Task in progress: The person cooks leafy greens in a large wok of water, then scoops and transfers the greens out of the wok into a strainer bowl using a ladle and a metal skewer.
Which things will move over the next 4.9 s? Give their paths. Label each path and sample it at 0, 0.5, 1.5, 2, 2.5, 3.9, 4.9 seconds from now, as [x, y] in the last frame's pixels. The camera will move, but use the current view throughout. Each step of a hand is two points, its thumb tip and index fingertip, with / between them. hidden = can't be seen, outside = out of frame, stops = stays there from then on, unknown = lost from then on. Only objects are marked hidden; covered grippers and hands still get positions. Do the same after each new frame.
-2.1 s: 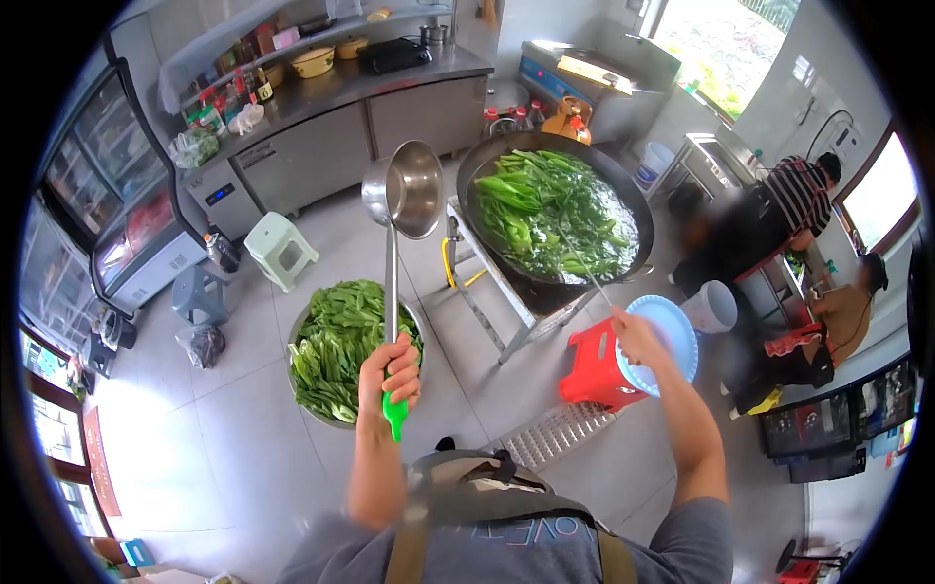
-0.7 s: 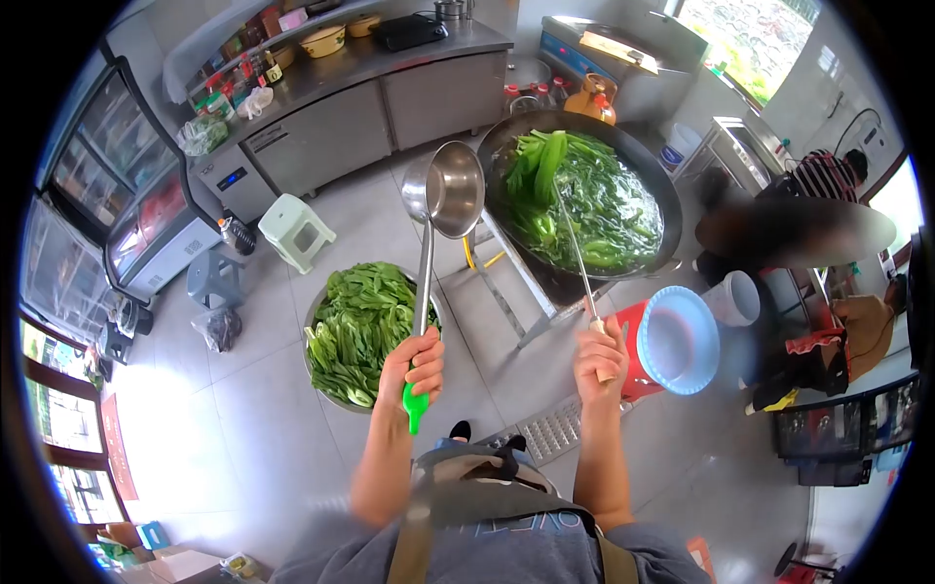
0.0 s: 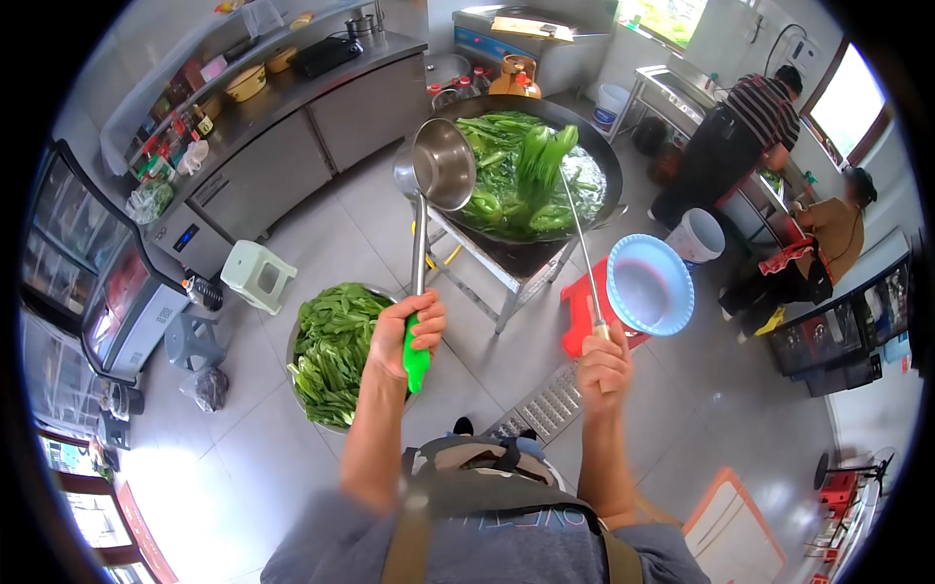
steel ladle with green handle: [435, 171] [526, 173] [572, 187] [525, 168] [440, 120] [462, 125] [471, 124]
metal hook skewer with wooden handle: [584, 251] [693, 275] [675, 334] [712, 273] [596, 233] [583, 205] [629, 194]
bunch of cooked leafy greens: [542, 161] [626, 149] [650, 294] [643, 287] stops
bunch of cooked leafy greens: hidden hidden hidden hidden hidden [526, 143] [551, 130]
left hand: [426, 295]/[422, 302] [499, 278]/[499, 284] [537, 269]/[533, 279] [503, 251]/[495, 259] [429, 226]/[419, 235] [438, 218]/[431, 225] [455, 221]/[451, 221]
right hand: [619, 326]/[596, 301] [713, 355]/[701, 326] [670, 392]/[675, 371] [710, 364]/[711, 342] [616, 279]/[626, 284] [619, 255]/[618, 251] [674, 254]/[669, 250]

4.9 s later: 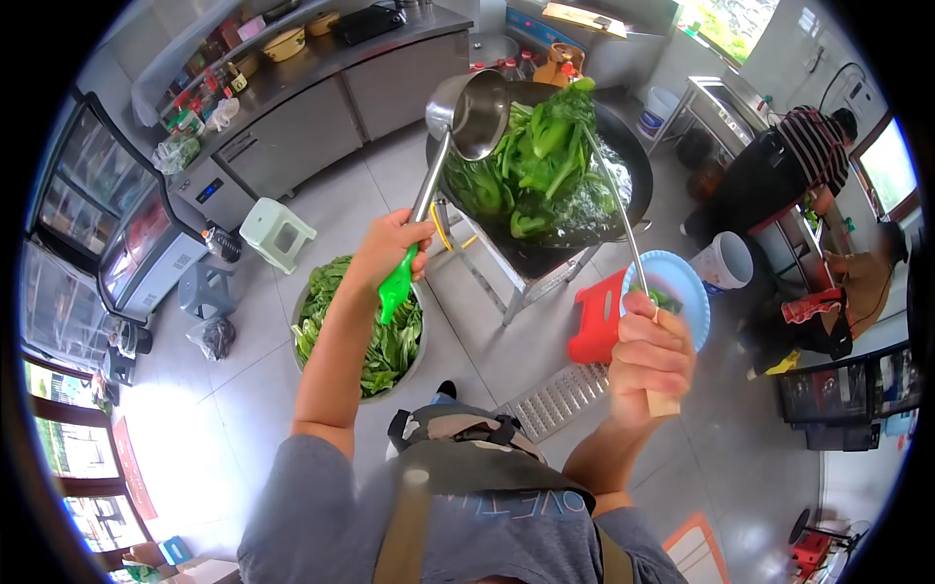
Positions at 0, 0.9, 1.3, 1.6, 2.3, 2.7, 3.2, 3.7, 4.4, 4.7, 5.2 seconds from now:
steel ladle with green handle: [466, 120] [481, 177] [528, 179] [564, 178] [562, 177] [578, 186] [580, 192] [554, 176] [477, 130] [481, 117] [510, 114]
metal hook skewer with wooden handle: [628, 231] [682, 282] [785, 331] [810, 351] [666, 368] [698, 374] [696, 382] [722, 345] [619, 229] [555, 204] [539, 200]
bunch of cooked leafy greens: [555, 136] [586, 152] [681, 146] [747, 193] [650, 298] [662, 294] [661, 306] [653, 305] stops
left hand: [435, 227]/[434, 225] [439, 296]/[439, 292] [470, 295]/[469, 285] [496, 287]/[495, 280] [493, 290]/[491, 281] [510, 291]/[503, 282] [511, 296]/[503, 288] [505, 278]/[491, 288] [477, 205]/[469, 212] [469, 184]/[463, 192] [489, 196]/[477, 193]
right hand: [668, 314]/[661, 311] [715, 335]/[712, 335] [789, 427]/[786, 420] [799, 440]/[798, 434] [645, 420]/[648, 422] [676, 438]/[679, 436] [679, 442]/[681, 432] [703, 429]/[711, 410] [610, 262]/[618, 271] [551, 241]/[560, 244] [545, 213]/[557, 227]

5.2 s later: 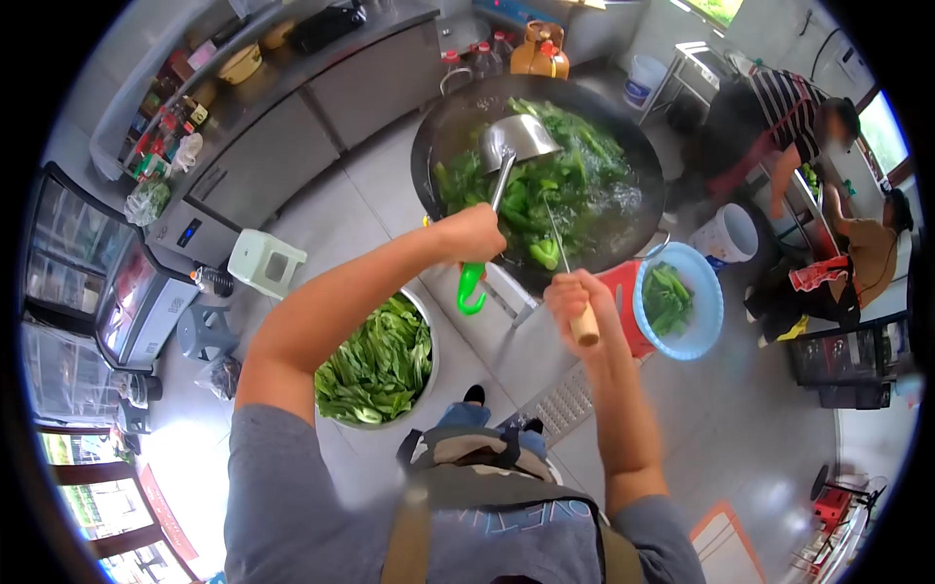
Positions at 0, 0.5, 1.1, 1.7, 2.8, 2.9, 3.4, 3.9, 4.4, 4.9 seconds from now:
steel ladle with green handle: [514, 143] [541, 142] [536, 156] [522, 118] [706, 230] [726, 250] [698, 491] [816, 488] [836, 313] [749, 301]
metal hook skewer with wooden handle: [562, 255] [621, 302] [587, 306] [566, 290] [726, 451] [738, 461] [809, 495] [868, 488] [820, 431] [721, 388]
bunch of cooked leafy greens: [538, 187] [537, 183] [540, 190] [537, 178] [556, 171] [558, 169] [612, 113] [767, 118] [758, 252] [682, 309]
left hand: [501, 253]/[485, 244] [482, 281]/[474, 267] [476, 284]/[475, 270] [454, 242]/[448, 235] [596, 410]/[578, 385] [612, 422]/[595, 402] [735, 465]/[710, 483] [839, 476]/[854, 470] [796, 382]/[788, 377] [715, 362]/[711, 360]
right hand: [571, 271]/[585, 289] [649, 347]/[656, 357] [617, 341]/[612, 372] [571, 344]/[582, 356] [713, 480]/[720, 486] [726, 485]/[734, 491] [802, 512]/[806, 519] unknown

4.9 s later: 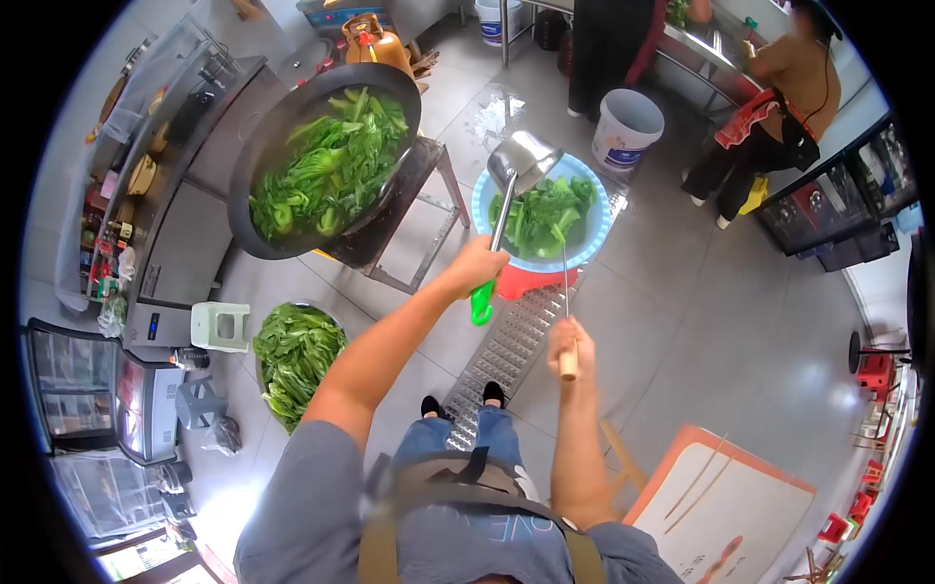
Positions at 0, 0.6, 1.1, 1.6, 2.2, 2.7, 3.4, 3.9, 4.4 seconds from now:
steel ladle with green handle: [522, 164] [483, 170] [318, 165] [158, 236] [187, 220] [188, 205] [157, 190] [147, 196] [133, 198]
metal hook skewer with wooden handle: [567, 288] [568, 322] [567, 223] [343, 165] [272, 227] [233, 268] [212, 291] [210, 303] [211, 307]
bunch of cooked leafy greens: hidden hidden hidden hidden hidden [314, 175] [307, 158] [311, 140] [315, 140]
left hand: [504, 259]/[502, 259] [450, 316]/[449, 306] [339, 352]/[338, 339] [191, 287]/[193, 290] [210, 255]/[206, 259] [214, 255]/[207, 265] [201, 267]/[198, 270] [197, 268]/[193, 274] [182, 270]/[180, 279]
right hand: [573, 314]/[572, 324] [552, 384]/[544, 396] [558, 347]/[554, 358] [388, 224]/[395, 225] [281, 264]/[283, 266] [243, 308]/[248, 309] [237, 323]/[235, 324] [238, 333]/[245, 342] [249, 342]/[251, 352]

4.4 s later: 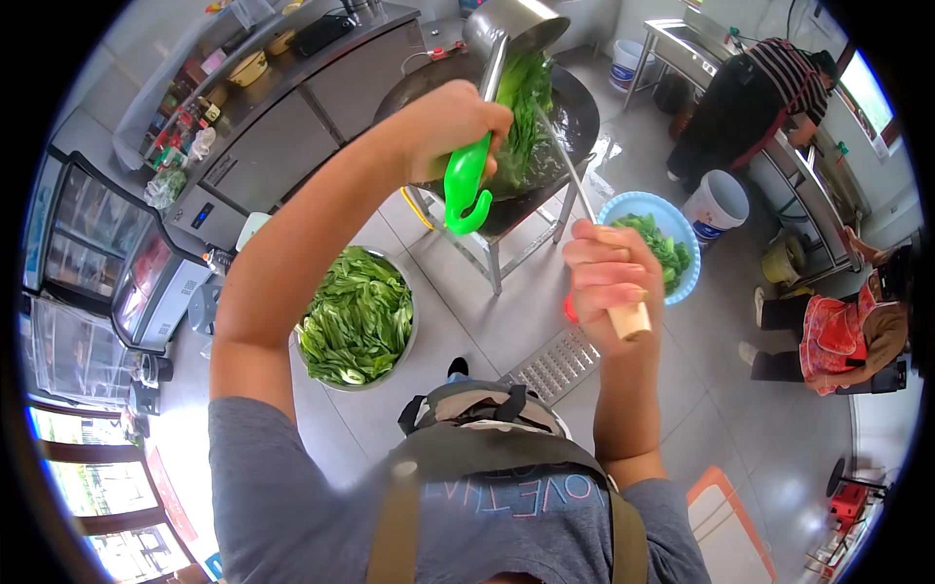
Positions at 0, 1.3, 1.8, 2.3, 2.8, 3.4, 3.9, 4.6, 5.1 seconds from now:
steel ladle with green handle: [511, 29] [682, 174] [566, 58] [331, 64] [309, 79] [318, 88] [308, 76] [392, 106] [497, 113]
metal hook skewer with wooden handle: [574, 180] [668, 322] [690, 196] [534, 113] [423, 135] [408, 144] [423, 142] [594, 169] [756, 244]
bunch of cooked leafy greens: [523, 105] [655, 254] [641, 252] stops
bunch of cooked leafy greens: hidden hidden hidden hidden hidden [433, 125] [429, 109] [529, 73] [658, 94]
left hand: [512, 128]/[497, 134] [659, 260]/[652, 256] [543, 183]/[541, 175] [332, 143]/[333, 144] [305, 152]/[313, 146] [310, 162]/[315, 162] [297, 169]/[307, 163] [391, 211]/[395, 207] [481, 225]/[477, 217]
right hand: [610, 230]/[618, 238] [644, 376]/[644, 379] [681, 322]/[687, 306] [553, 156]/[556, 169] [430, 159]/[434, 164] [427, 155]/[417, 160] [461, 178]/[437, 172] [641, 255]/[609, 228] [772, 346]/[753, 313]

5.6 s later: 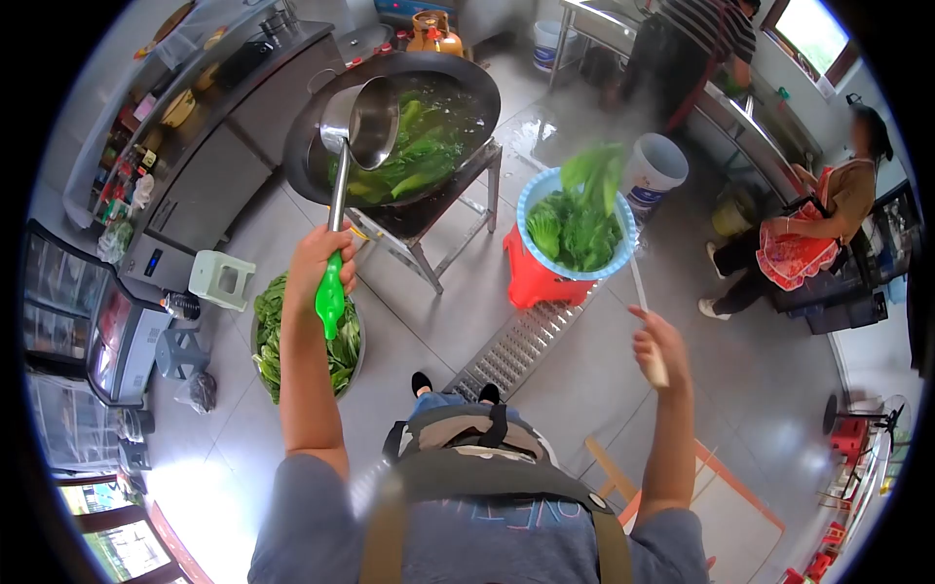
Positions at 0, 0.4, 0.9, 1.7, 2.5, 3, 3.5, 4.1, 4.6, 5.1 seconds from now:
steel ladle with green handle: [358, 126] [331, 144] [334, 143] [243, 109] [295, 99] [244, 140] [226, 134] [180, 116] [242, 149] [290, 139]
metal hook skewer with wooden handle: [640, 289] [606, 283] [649, 270] [471, 146] [343, 180] [283, 196] [273, 195] [274, 173] [380, 154] [496, 162]
bunch of cooked leafy greens: [593, 187] [577, 225] stops
bunch of cooked leafy greens: hidden hidden hidden hidden hidden [262, 150] [240, 158] [241, 118] [301, 96] [393, 91]
left hand: [347, 235]/[350, 227] [325, 258]/[327, 247] [323, 256]/[324, 245] [240, 214]/[240, 213] [274, 150]/[275, 152] [238, 170]/[233, 176] [212, 188]/[214, 191] [159, 181]/[159, 184] [212, 227]/[221, 221] [249, 221]/[257, 220]
right hand: [648, 317]/[633, 310] [608, 347]/[613, 334] [659, 356]/[669, 337] [532, 265]/[521, 264] [345, 223]/[349, 227] [284, 226]/[289, 231] [284, 230]/[277, 226] [295, 218]/[277, 202] [435, 202]/[394, 192] [584, 256]/[529, 232]

